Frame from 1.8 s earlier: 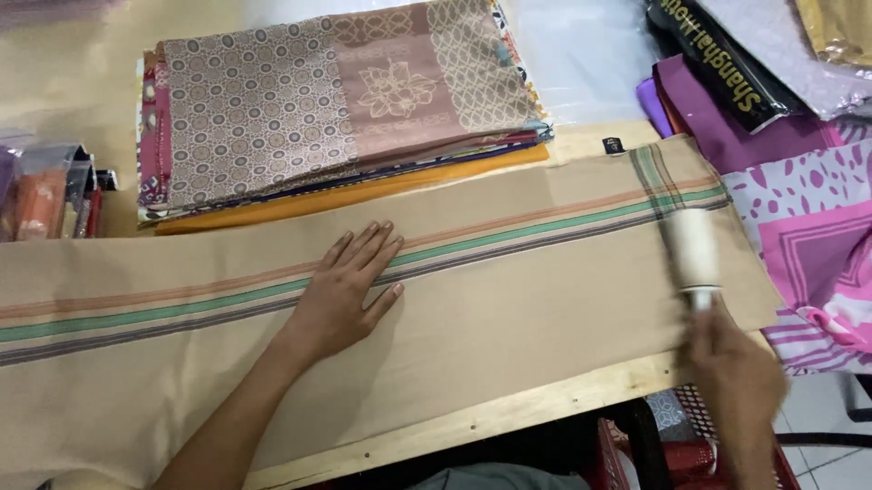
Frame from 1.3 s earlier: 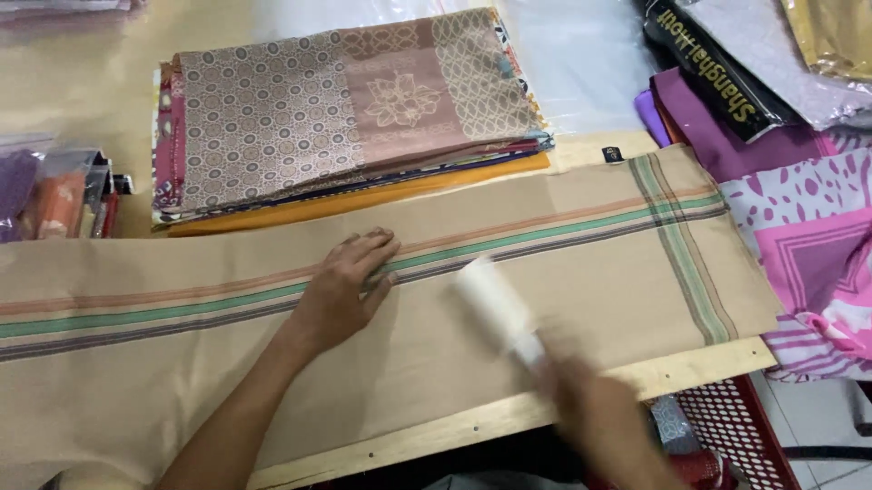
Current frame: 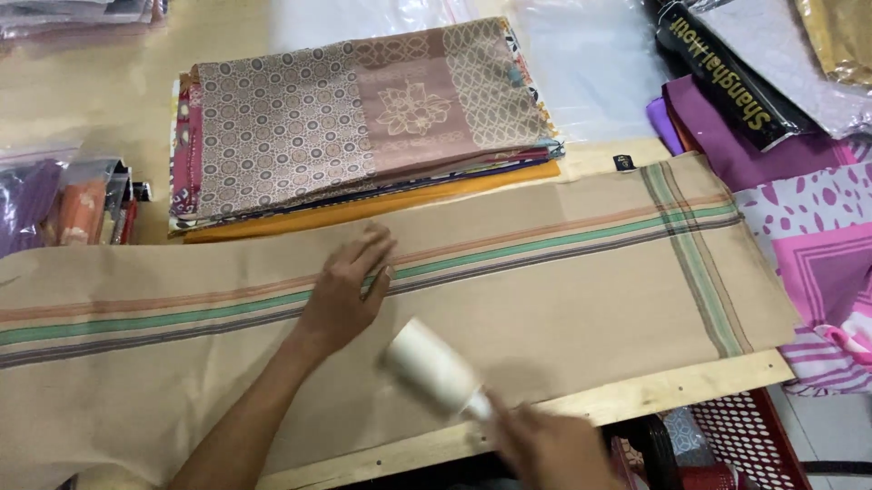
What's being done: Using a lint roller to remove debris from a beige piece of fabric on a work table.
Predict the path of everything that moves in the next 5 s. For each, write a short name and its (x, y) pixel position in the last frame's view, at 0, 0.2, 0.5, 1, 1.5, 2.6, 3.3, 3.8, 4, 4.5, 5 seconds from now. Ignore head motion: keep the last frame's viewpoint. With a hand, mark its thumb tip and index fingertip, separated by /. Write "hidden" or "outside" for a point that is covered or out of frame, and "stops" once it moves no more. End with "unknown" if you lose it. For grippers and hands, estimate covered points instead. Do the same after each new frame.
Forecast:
white lint roller: (440, 376) (454, 352) (667, 248) (507, 293) (438, 299) (433, 332) (651, 245) (499, 295) (662, 240) (552, 302) (658, 279)
left hand: (388, 270)/(391, 237) (390, 270)/(384, 221) (407, 291)/(404, 239) (391, 269)/(396, 236) (381, 264)/(385, 233) (365, 277)/(392, 245) (440, 328)/(447, 273) (393, 278)/(416, 245) (429, 320)/(440, 275) (416, 305)/(428, 261) (399, 291)/(407, 245)
right hand: (503, 433)/(502, 392) (498, 416)/(499, 386) (668, 296)/(678, 287) (539, 372)/(540, 342) (474, 368)/(487, 353) (476, 396)/(478, 358) (654, 306)/(653, 300) (534, 360)/(540, 344) (664, 290)/(672, 285) (577, 377)/(583, 357) (658, 332)/(658, 346)

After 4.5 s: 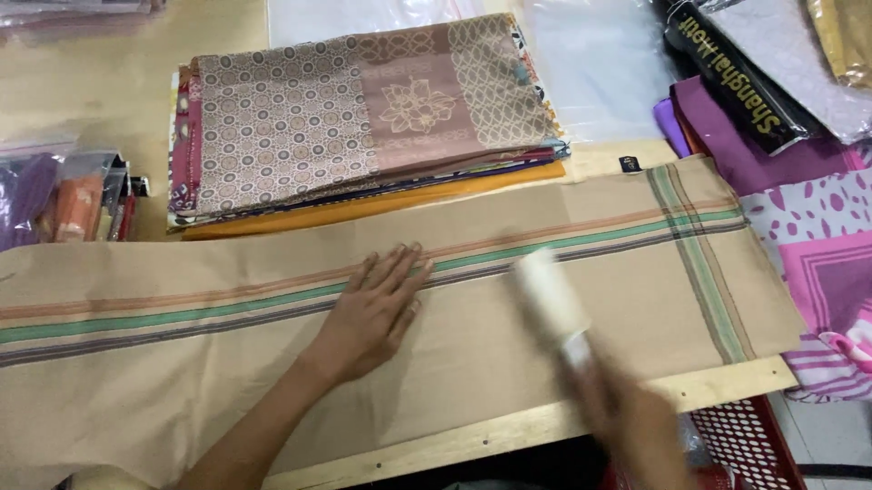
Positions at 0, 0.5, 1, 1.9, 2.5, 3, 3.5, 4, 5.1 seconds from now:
white lint roller: (556, 306) (664, 284) (633, 307) (727, 303) (656, 299) (572, 334) (662, 287) (605, 306) (531, 345)
left hand: (420, 308)/(432, 264) (402, 293)/(411, 246) (405, 295)/(413, 247) stops
right hand: (580, 382)/(586, 363) (663, 339)/(663, 352) (647, 382)/(656, 362) (716, 370)/(732, 350) (665, 362)/(675, 351) (609, 409)/(613, 419) (665, 347)/(673, 334) (628, 387)/(633, 349) (575, 416)/(575, 377)

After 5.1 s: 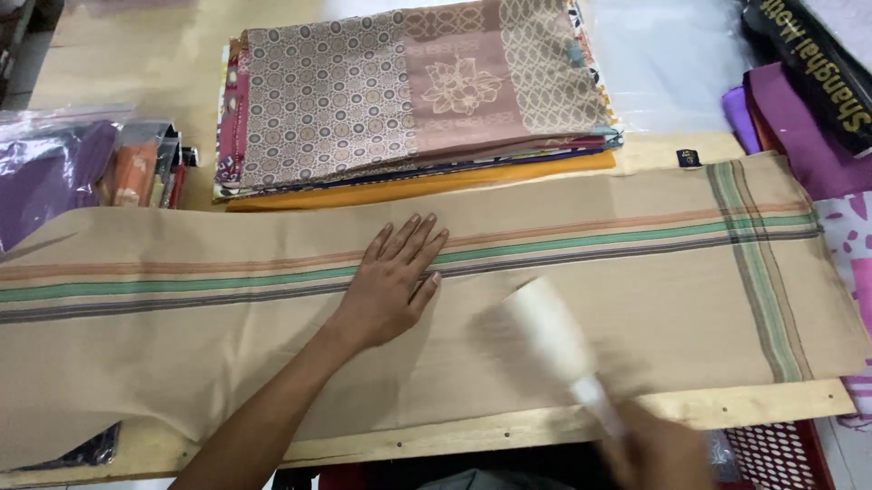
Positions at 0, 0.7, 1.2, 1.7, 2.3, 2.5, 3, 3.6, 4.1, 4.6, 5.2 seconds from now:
white lint roller: (559, 342) (822, 282) (465, 399) (826, 282) (450, 311) (600, 223) (719, 205) (574, 221) (764, 200) (481, 269) (777, 204)
left hand: (439, 279)/(447, 232) (439, 280)/(446, 233) (438, 279)/(448, 232) (440, 279)/(447, 232) (422, 270)/(418, 209) (441, 276)/(444, 232) (441, 277)/(442, 228) (441, 281)/(440, 230) (442, 280)/(442, 229) (435, 274)/(427, 220) (439, 278)/(439, 229)
right hand: (599, 419)/(604, 379) (804, 337)/(812, 339) (522, 442)/(521, 406) (801, 333)/(814, 332) (493, 358)/(495, 332) (605, 282)/(618, 286) (703, 254)/(713, 279) (588, 279)/(598, 289) (748, 251)/(754, 262) (518, 326)/(523, 300) (759, 253)/(763, 263)

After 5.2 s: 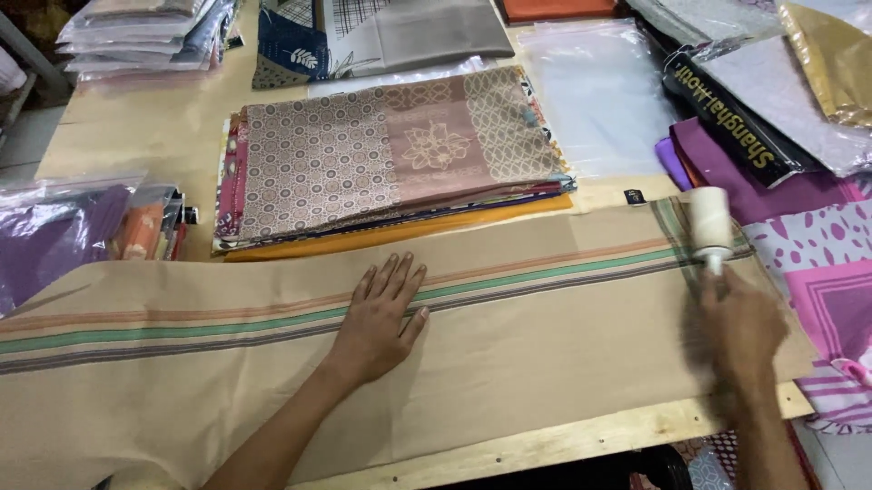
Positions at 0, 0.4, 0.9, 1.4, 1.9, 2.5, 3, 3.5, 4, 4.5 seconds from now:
white lint roller: (711, 230) (434, 339) (681, 234) (520, 274) (629, 239) (483, 314) (669, 242) (580, 260) (631, 244) (628, 246)
left hand: (426, 312)/(424, 267) (401, 288)/(379, 236) (426, 311)/(421, 265) (424, 303)/(410, 255) (429, 312)/(423, 263) (422, 301)/(414, 256) (428, 314)/(425, 268) stops
right hand: (704, 272)/(711, 282) (481, 388)/(476, 351) (683, 276)/(685, 288) (547, 342)/(551, 321) (634, 285)/(639, 305) (528, 373)/(538, 362) (670, 284)/(678, 298) (600, 327)/(606, 308) (637, 292)/(643, 296) (635, 308)/(647, 284)

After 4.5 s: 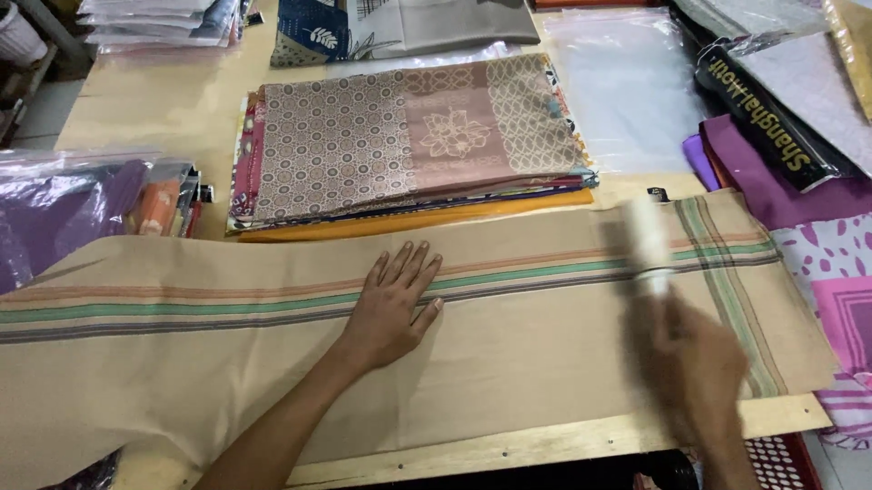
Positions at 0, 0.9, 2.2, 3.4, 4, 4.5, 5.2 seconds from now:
white lint roller: (650, 246) (758, 251) (708, 238) (587, 260) (713, 241) (528, 287) (762, 244)
right hand: (653, 311)/(667, 287) (754, 295)/(761, 298) (704, 297)/(714, 282) (596, 322)/(603, 324) (715, 286)/(723, 287) (567, 348)/(569, 327) (753, 287)/(766, 298)

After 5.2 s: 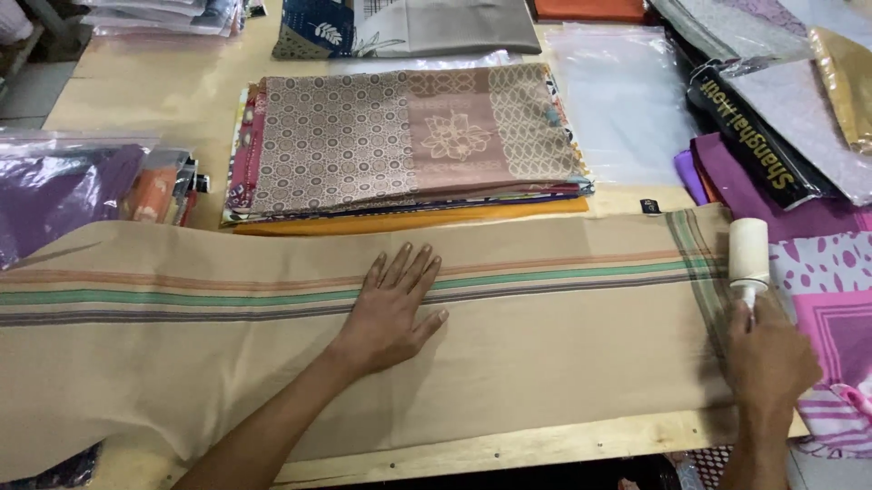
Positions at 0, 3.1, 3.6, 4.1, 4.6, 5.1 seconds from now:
white lint roller: (748, 260) (538, 305) (731, 273) (488, 312) (720, 256) (469, 323)
left hand: (445, 312)/(439, 257) outside (468, 301)/(481, 290) (431, 269)/(438, 264) (427, 281)/(434, 274) (413, 268)/(423, 255)
right hand: (738, 301)/(750, 312) (574, 365)/(571, 338) (720, 312)/(731, 307) (526, 368)/(527, 336) (719, 299)/(727, 297) (507, 377)/(519, 356)

